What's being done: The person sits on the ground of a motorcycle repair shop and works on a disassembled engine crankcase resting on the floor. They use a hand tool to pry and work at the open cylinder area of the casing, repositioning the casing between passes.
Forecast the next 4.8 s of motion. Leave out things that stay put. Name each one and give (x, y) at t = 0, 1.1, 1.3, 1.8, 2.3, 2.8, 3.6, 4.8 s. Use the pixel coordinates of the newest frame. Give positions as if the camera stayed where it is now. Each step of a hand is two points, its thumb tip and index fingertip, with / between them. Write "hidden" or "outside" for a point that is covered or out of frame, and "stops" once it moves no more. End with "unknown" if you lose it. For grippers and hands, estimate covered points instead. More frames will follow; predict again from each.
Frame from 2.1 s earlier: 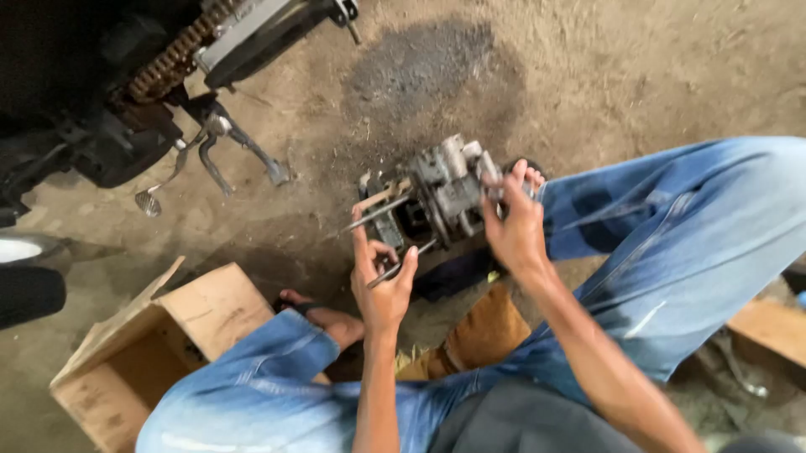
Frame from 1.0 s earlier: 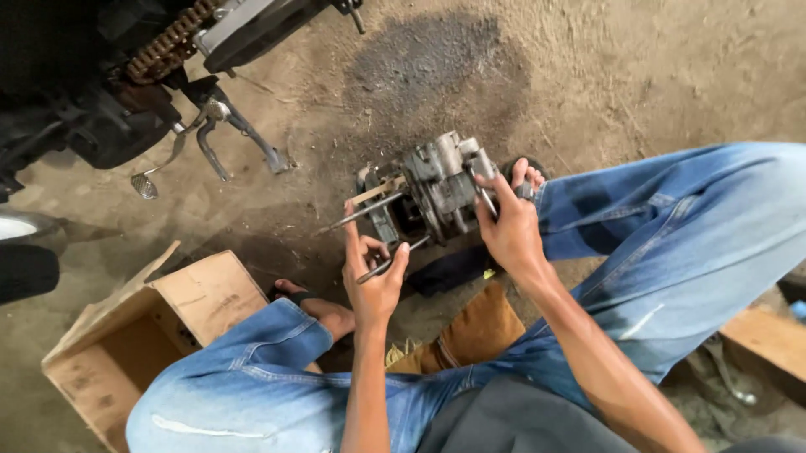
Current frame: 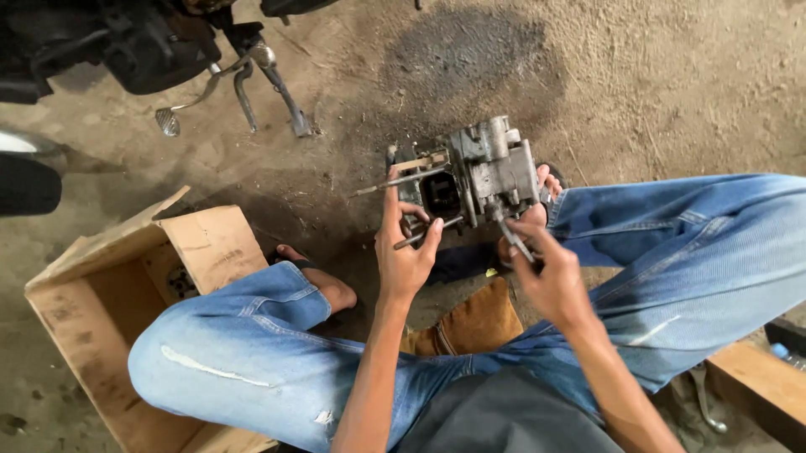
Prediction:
slim metal hand tool: (515, 239) (495, 197) (497, 229) (498, 223) (500, 233) (500, 217) (501, 227) (497, 225)
left hand: (438, 220)/(390, 169) (444, 215)/(390, 173) (455, 225)/(402, 168) (445, 210)/(391, 160) stops
right hand: (514, 252)/(511, 224) (489, 197)/(494, 181) (497, 238)/(501, 222) (497, 230)/(501, 213) (500, 241)/(503, 221) (495, 221)/(502, 202) (501, 234)/(509, 214) (497, 233)/(506, 213)

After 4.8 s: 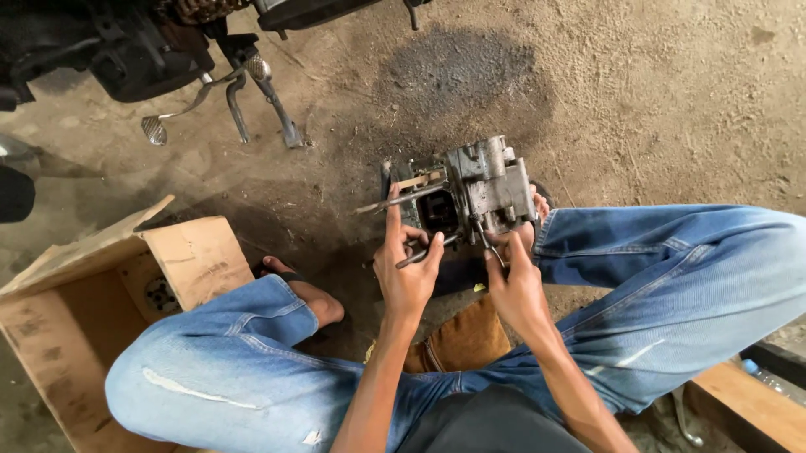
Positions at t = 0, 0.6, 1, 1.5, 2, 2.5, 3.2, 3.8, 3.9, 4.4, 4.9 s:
slim metal hand tool: (489, 245) (498, 248) (483, 208) (497, 250) (489, 256) (503, 259) (491, 239) (488, 238) (489, 237) (491, 258) (492, 252)
right hand: (489, 253)/(497, 234) (503, 262)/(504, 248) (480, 214)/(479, 186) (503, 265)/(498, 242) (489, 260)/(488, 239) (510, 273)/(508, 257) (500, 257)/(495, 235) (503, 256)/(497, 235) (501, 250)/(496, 231) (501, 271)/(494, 250) (506, 266)/(499, 247)

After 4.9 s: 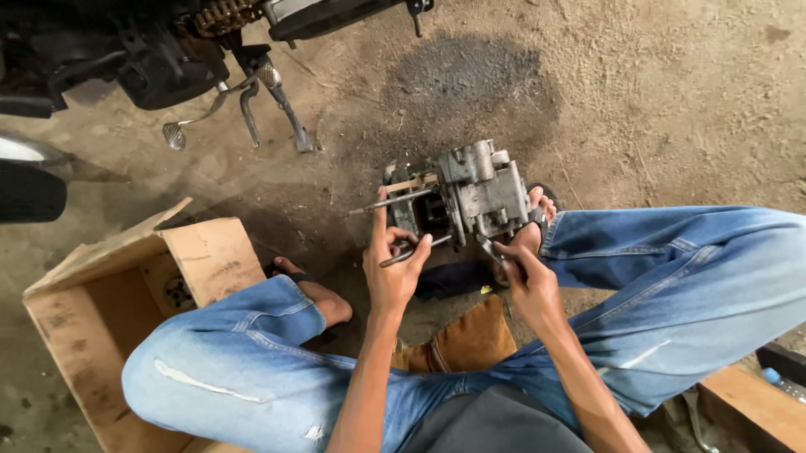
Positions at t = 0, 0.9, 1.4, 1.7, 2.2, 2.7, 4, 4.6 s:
slim metal hand tool: (492, 250) (491, 242) stops
right hand: (506, 264)/(499, 245) (499, 253)/(498, 239) (491, 243)/(492, 229) (488, 243)/(489, 232) (493, 249)/(495, 237) (493, 250)/(494, 239) (488, 240)/(490, 221) (488, 245)/(493, 230)

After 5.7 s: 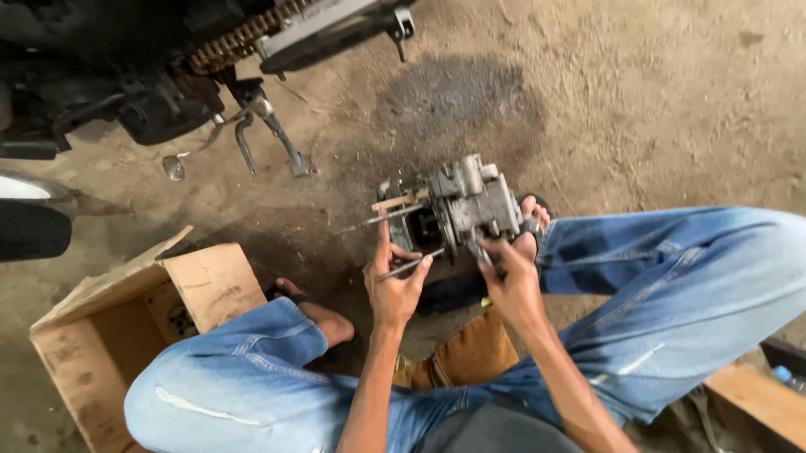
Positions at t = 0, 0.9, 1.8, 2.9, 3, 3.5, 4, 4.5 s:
right hand: (484, 263)/(482, 241) (483, 255)/(484, 240) (483, 256)/(489, 244) (494, 261)/(491, 245) (490, 259)/(492, 248) (490, 256)/(490, 243) (489, 262)/(490, 248) (493, 271)/(492, 258)

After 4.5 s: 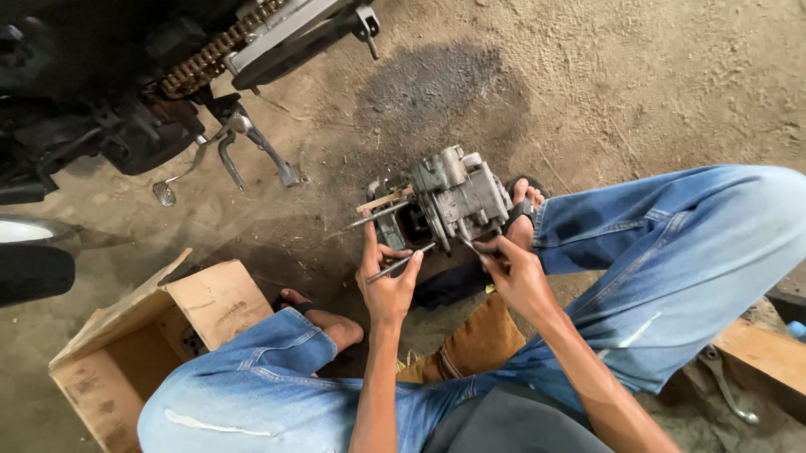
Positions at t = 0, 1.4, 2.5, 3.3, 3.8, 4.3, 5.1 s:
slim metal hand tool: (476, 248) (470, 236) (466, 230) (467, 230) (482, 263) (463, 221) (471, 229)
right hand: (484, 258)/(481, 245) (475, 247)/(478, 239) (470, 240)/(470, 223) (468, 235)/(473, 215) (481, 268)/(477, 244) (473, 226)/(462, 209) (470, 233)/(474, 222)

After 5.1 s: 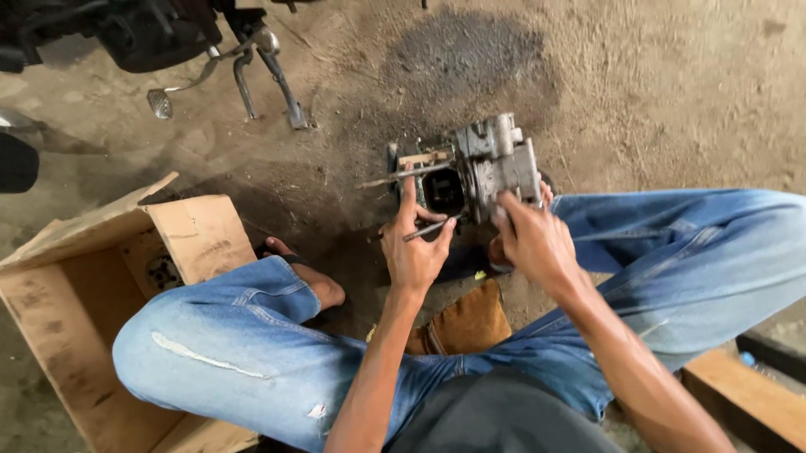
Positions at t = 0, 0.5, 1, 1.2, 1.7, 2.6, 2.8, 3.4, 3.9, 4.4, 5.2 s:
grey metal engine crankcase: (466, 175) (467, 175) (472, 174) (475, 176) (476, 176) (475, 175) (477, 175) stops
slim metal hand tool: (500, 214) (496, 221) (499, 223) (501, 222) (515, 227) (509, 240) (508, 236) (508, 237) (507, 232) (506, 225) (503, 231)
right hand: (499, 217)/(504, 207) (498, 228)/(501, 215) (498, 227)/(504, 216) (499, 226)/(506, 213) (518, 230)/(519, 222) (499, 242)/(504, 234) (500, 237)/(507, 228) (500, 236)/(506, 224) (500, 231)/(506, 220) (498, 225)/(507, 216) (497, 234)/(505, 225)

